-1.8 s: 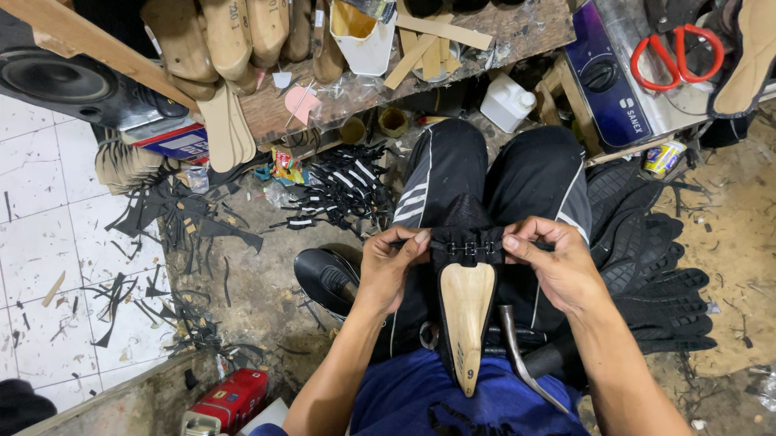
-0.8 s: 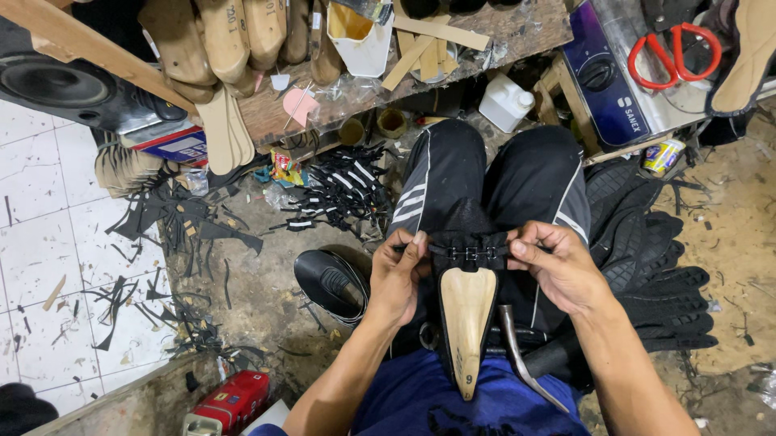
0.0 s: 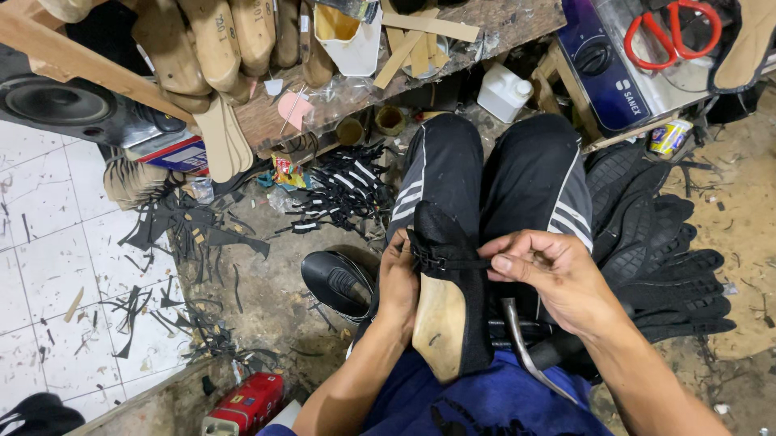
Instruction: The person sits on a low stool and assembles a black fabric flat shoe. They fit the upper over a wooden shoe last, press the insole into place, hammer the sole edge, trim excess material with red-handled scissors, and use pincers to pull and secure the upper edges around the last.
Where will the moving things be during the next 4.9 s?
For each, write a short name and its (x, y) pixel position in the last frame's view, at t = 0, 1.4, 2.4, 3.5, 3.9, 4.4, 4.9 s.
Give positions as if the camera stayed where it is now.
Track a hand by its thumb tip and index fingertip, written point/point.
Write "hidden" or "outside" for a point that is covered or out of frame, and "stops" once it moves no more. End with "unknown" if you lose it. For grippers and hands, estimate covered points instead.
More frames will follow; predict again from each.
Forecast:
black flat shoe on wooden last: (446, 291) (475, 284) (515, 299) (514, 160) (514, 143) (507, 145) (503, 156)
metal cobbler's hammer with black handle: (533, 358) (533, 358) (533, 358) (533, 358) (608, 285) (699, 195) (583, 279)
left hand: (412, 233)/(423, 236) (447, 221)/(454, 234) (503, 277)/(496, 262) (490, 206)/(505, 124) (489, 182)/(513, 109) (487, 184)/(511, 112) (487, 195)/(508, 118)
right hand: (499, 261)/(505, 269) (516, 227)/(497, 186) (540, 205)/(529, 237) (583, 305)/(583, 276) (608, 315)/(612, 284) (617, 205)/(614, 199) (585, 285)/(576, 264)

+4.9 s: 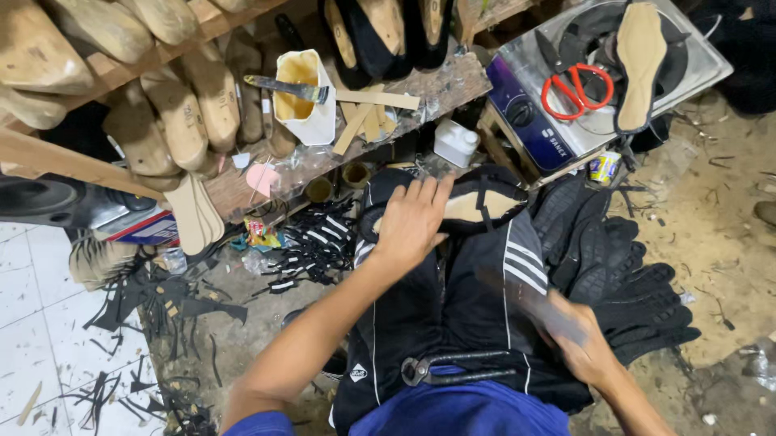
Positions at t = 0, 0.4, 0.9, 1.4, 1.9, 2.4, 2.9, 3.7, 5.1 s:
black flat shoe on wooden last: (451, 206) (433, 228) (407, 224) (427, 200) (428, 209) (424, 206) (429, 203) (427, 202) (434, 200)
metal cobbler's hammer with black handle: (540, 309) (509, 381) (509, 381) (509, 381) (509, 381) (509, 381) (549, 270) (480, 214) (527, 231)
tan cardboard strip: (377, 98) (377, 98) (377, 87) (427, 141) (426, 200) (419, 199) (427, 196) (417, 195) (429, 196)
left hand: (444, 241)/(449, 173) (410, 264)/(396, 224) (370, 256)/(350, 227) (364, 192)/(367, 181) (352, 196)/(367, 185) (367, 199)/(361, 186) (376, 195)/(366, 183) stops
right hand: (542, 314)/(532, 295) (513, 165)/(510, 161) (408, 88)/(402, 80) (485, 152)/(483, 138) (475, 194)/(474, 184) (535, 329)/(532, 300) (512, 315)/(515, 281) (472, 246)/(484, 221) (503, 250)/(516, 241)

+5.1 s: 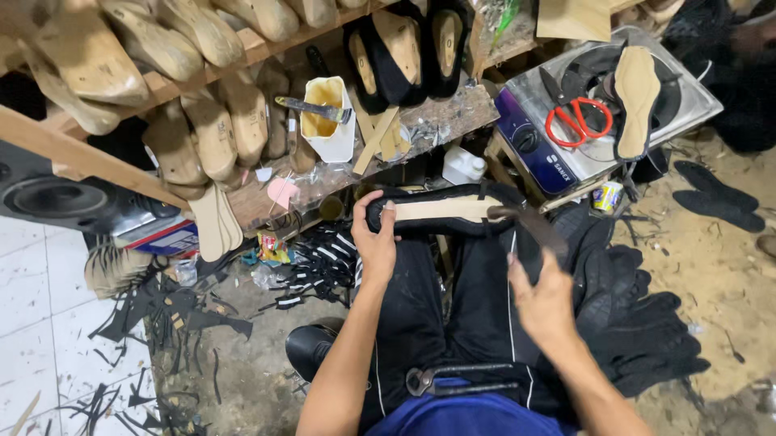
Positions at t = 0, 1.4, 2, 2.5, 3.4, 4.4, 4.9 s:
black flat shoe on wooden last: (446, 213) (443, 217) (468, 203) (435, 265) (465, 264) (497, 233) (491, 235)
metal cobbler's hammer with black handle: (536, 228) (486, 281) (565, 384) stops
left hand: (392, 203)/(384, 192) (393, 214)/(390, 196) (458, 250)/(451, 212) (359, 178)/(448, 167) (418, 212)/(413, 208) unknown
right hand: (511, 261)/(524, 253) (477, 308)/(479, 283) (502, 323)/(525, 277) (440, 346)/(469, 297) (457, 339)/(491, 300) (492, 312)/(526, 273) (488, 319)/(521, 277)

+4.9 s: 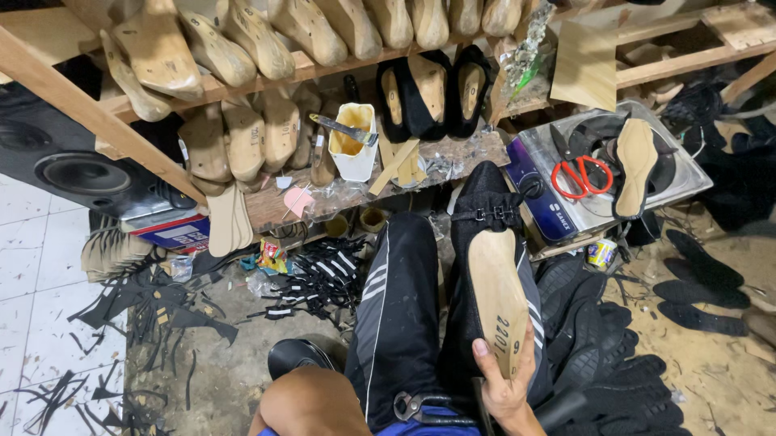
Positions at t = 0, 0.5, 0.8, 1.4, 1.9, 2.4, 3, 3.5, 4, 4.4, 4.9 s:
black flat shoe on wooden last: (493, 266) (493, 266) (498, 263) (491, 265) (490, 270) (485, 274) (454, 168) (363, 6) outside outside outside
tan cardboard strip: hidden hidden hidden (497, 285) (494, 292) (483, 297) hidden hidden hidden hidden hidden
right hand: (481, 346)/(517, 310) (483, 346)/(519, 308) (493, 339)/(520, 299) (525, 315)/(483, 299) (520, 321)/(478, 311) (520, 314)/(470, 304) (449, 302)/(483, 220) (478, 268)/(486, 225) (559, 158)/(568, 132) outside outside

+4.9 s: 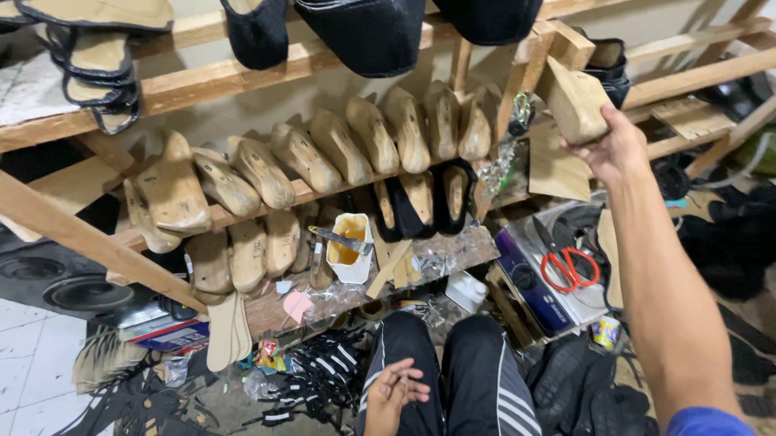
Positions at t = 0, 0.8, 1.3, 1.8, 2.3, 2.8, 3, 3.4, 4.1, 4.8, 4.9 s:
bare wooden shoe last: (575, 104) (458, 385) (444, 383) (462, 374) (479, 374) (444, 387) (452, 392) (451, 389) (419, 356) (416, 345) (416, 343)
tan and black insole: (609, 257) (609, 257) (609, 257) (616, 256) (432, 295) (349, 373) (385, 379) (401, 326) (382, 312) (383, 309) (399, 315)
left hand: (407, 370)/(414, 352) (401, 360)/(398, 342) (375, 375)/(375, 358) (394, 361)/(398, 347) (431, 351)/(396, 310) (315, 373)/(350, 336) (355, 370)/(372, 340) (396, 375)/(409, 337) (385, 316)/(430, 309) (376, 312)/(418, 299) (385, 314)/(429, 303)
right hand: (604, 96)/(582, 90) (498, 383)/(485, 359) (493, 343)/(485, 330) (613, 290)/(638, 289) (479, 409)/(487, 385) (482, 420)/(465, 372) (470, 435)/(467, 397) outside/(464, 410) (491, 424)/(461, 384) (453, 422)/(457, 384) (452, 434)/(456, 383)

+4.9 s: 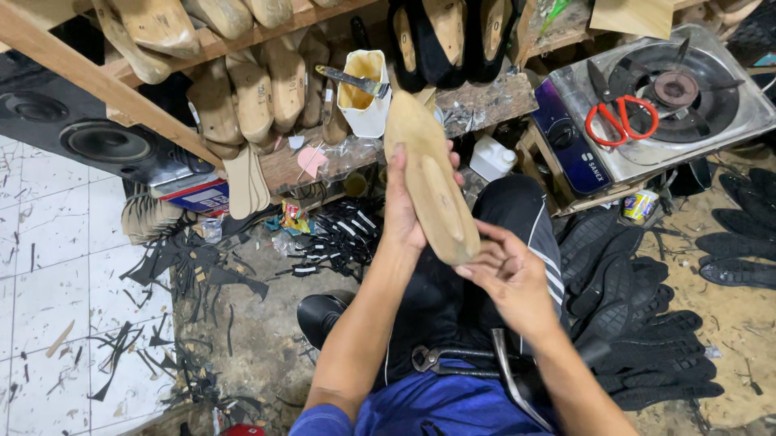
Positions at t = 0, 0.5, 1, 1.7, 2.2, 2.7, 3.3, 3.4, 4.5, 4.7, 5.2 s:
bare wooden shoe last: (432, 179) (486, 207) (476, 204) (475, 204) (479, 196) (481, 196) (480, 196) (477, 197) (486, 197) (481, 196) (480, 196)
tan and black insole: (416, 157) (496, 192) (480, 187) (466, 188) (476, 191) (487, 193) (495, 195) (492, 196) (487, 194) (480, 194) (475, 192)
left hand: (398, 145)/(449, 139) (497, 234)/(531, 198) (441, 201)/(419, 156) (436, 219)/(429, 181) (433, 220)/(428, 185) (436, 220)/(428, 184) (416, 223)/(410, 186) (412, 222)/(406, 185) (440, 215)/(433, 179) (437, 216)/(431, 180) (430, 215)/(423, 180)
right hand: (462, 267)/(471, 222) (530, 228)/(542, 204) (481, 223)/(482, 205) (479, 226)/(477, 206) (551, 192)/(568, 174) (559, 202)/(562, 195) (558, 211)/(577, 193) (553, 214)/(572, 195) (568, 205)/(571, 198) (565, 205)/(567, 197) (578, 201)/(571, 191)

